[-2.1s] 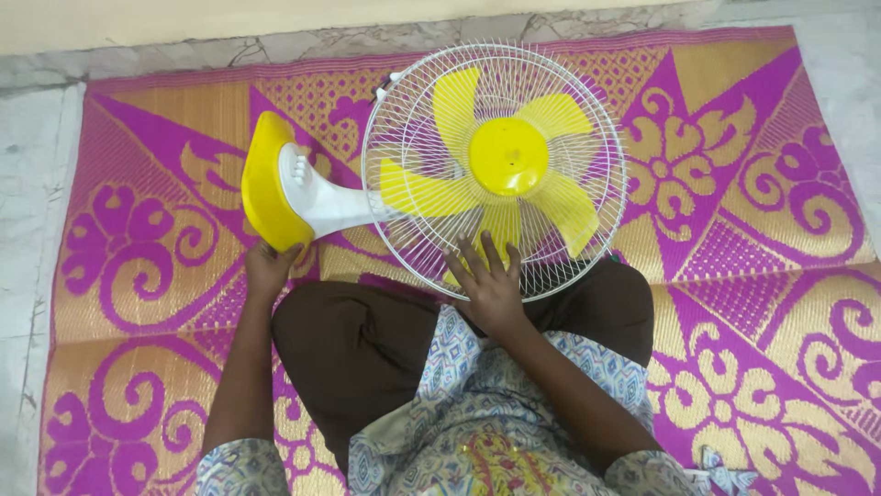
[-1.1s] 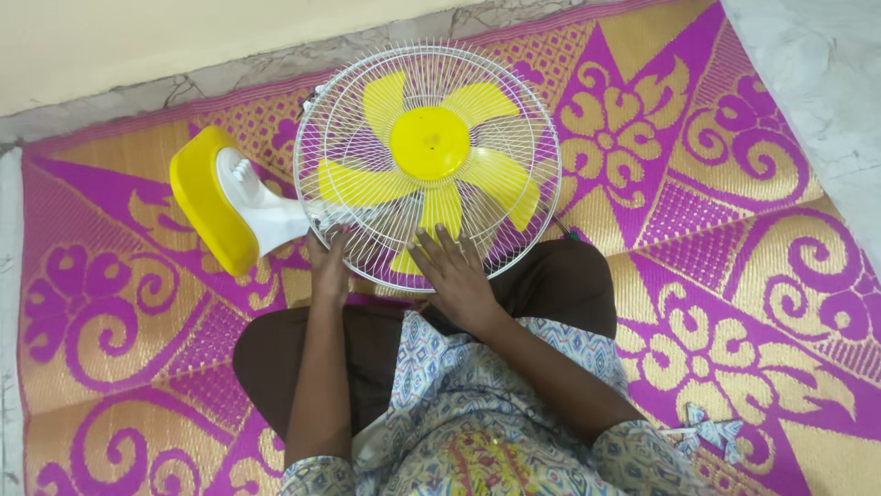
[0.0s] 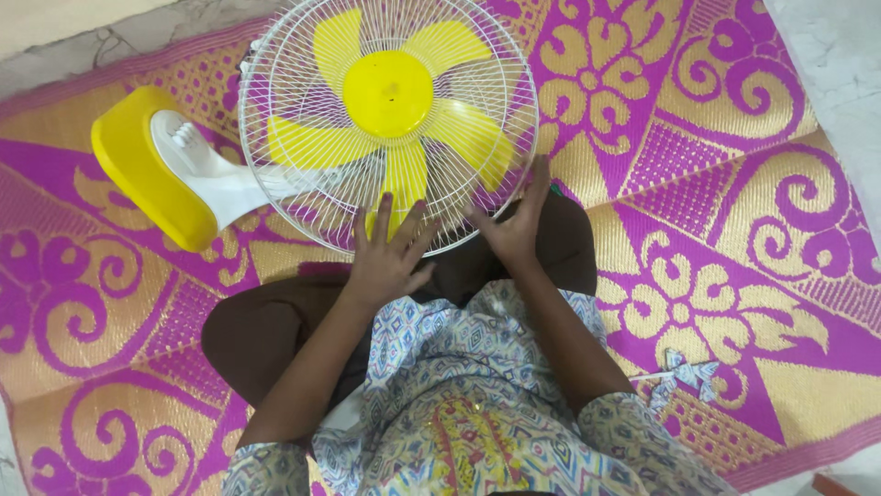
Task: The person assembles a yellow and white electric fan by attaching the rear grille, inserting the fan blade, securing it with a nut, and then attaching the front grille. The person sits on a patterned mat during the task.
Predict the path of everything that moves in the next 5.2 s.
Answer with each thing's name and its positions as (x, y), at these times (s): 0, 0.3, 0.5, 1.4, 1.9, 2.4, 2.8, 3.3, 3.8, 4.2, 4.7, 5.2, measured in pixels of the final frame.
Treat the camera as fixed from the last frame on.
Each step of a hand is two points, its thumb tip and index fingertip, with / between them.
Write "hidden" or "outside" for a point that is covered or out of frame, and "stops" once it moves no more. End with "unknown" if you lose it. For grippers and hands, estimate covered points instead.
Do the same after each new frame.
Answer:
yellow and white electric fan: (368, 116) (364, 112) (366, 108) (375, 114) (376, 116) (381, 122) (378, 123) (384, 132) (383, 136) (383, 136) (383, 137) (378, 128)
left hand: (427, 260)/(431, 215) (411, 230)/(441, 201) (417, 229)/(441, 203) (518, 196)/(523, 125) (511, 196)/(521, 131) (520, 181)/(518, 129) (459, 63)/(435, 11) outside outside/(407, 3) outside/(409, 1) outside outside
right hand: (468, 207)/(538, 159) (493, 182)/(515, 150) (496, 178)/(519, 147) (543, 129)/(548, 122) (513, 108)/(512, 108) (485, 81)/(515, 59) (483, 83)/(522, 60) (487, 88)/(525, 59) (481, 82)/(519, 40) (481, 81)/(516, 39) (482, 80)/(516, 40) (481, 88)/(517, 48)

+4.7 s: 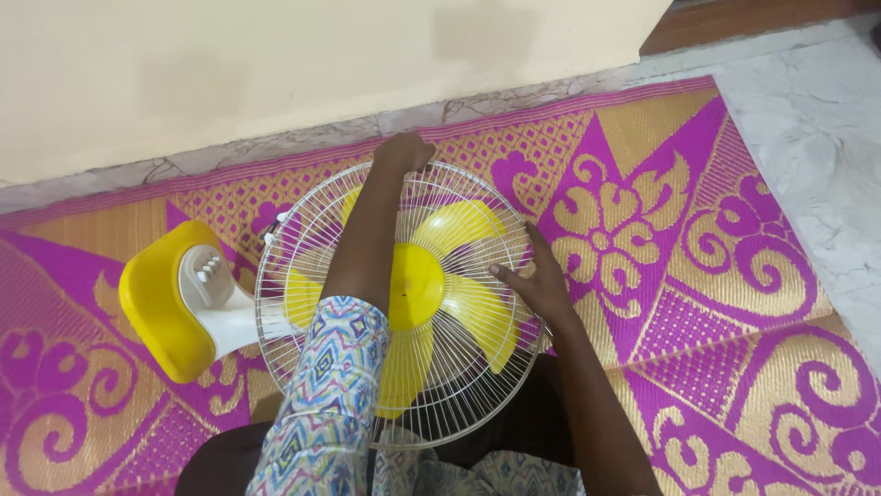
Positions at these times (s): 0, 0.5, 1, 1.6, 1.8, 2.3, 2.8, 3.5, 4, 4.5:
yellow and white electric fan: (383, 300) (376, 307) (367, 298) (371, 282) (375, 282) (382, 275) (384, 266) (380, 265) (374, 275) (371, 275)
left hand: (430, 148)/(420, 161) (358, 171)/(359, 165) (251, 323)/(223, 307) (283, 331)/(265, 307) (288, 330)/(271, 307) (283, 328)/(272, 306) (305, 344)/(287, 310) (303, 349)/(282, 315) (267, 326)/(270, 306) (264, 321)/(262, 298)
right hand: (489, 269)/(527, 224) (487, 275)/(528, 232) (485, 288)/(528, 245) (480, 294)/(527, 254) (481, 295)/(521, 263) (512, 307)/(553, 287) (536, 315)/(509, 302) (529, 313)/(507, 300) (435, 349)/(471, 308) (311, 405)/(314, 326)

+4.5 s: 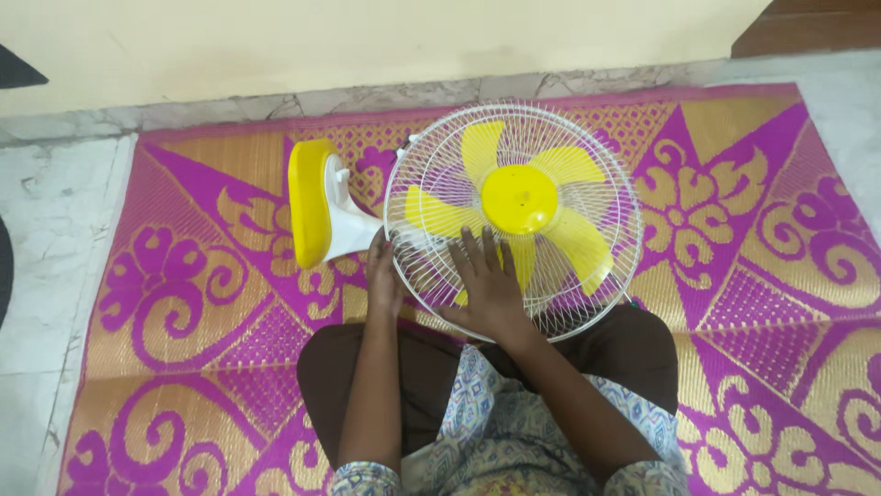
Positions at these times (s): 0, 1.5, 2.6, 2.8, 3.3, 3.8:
left hand: (391, 244)/(387, 226) (325, 244)/(295, 240) (327, 246)/(291, 240) (335, 235)/(290, 233) (410, 238)/(381, 216) (408, 244)/(377, 209)
right hand: (441, 310)/(454, 241) (589, 270)/(624, 238) (590, 270)/(625, 234) (593, 271)/(628, 234) (638, 257)/(623, 242) (623, 257)/(611, 245)

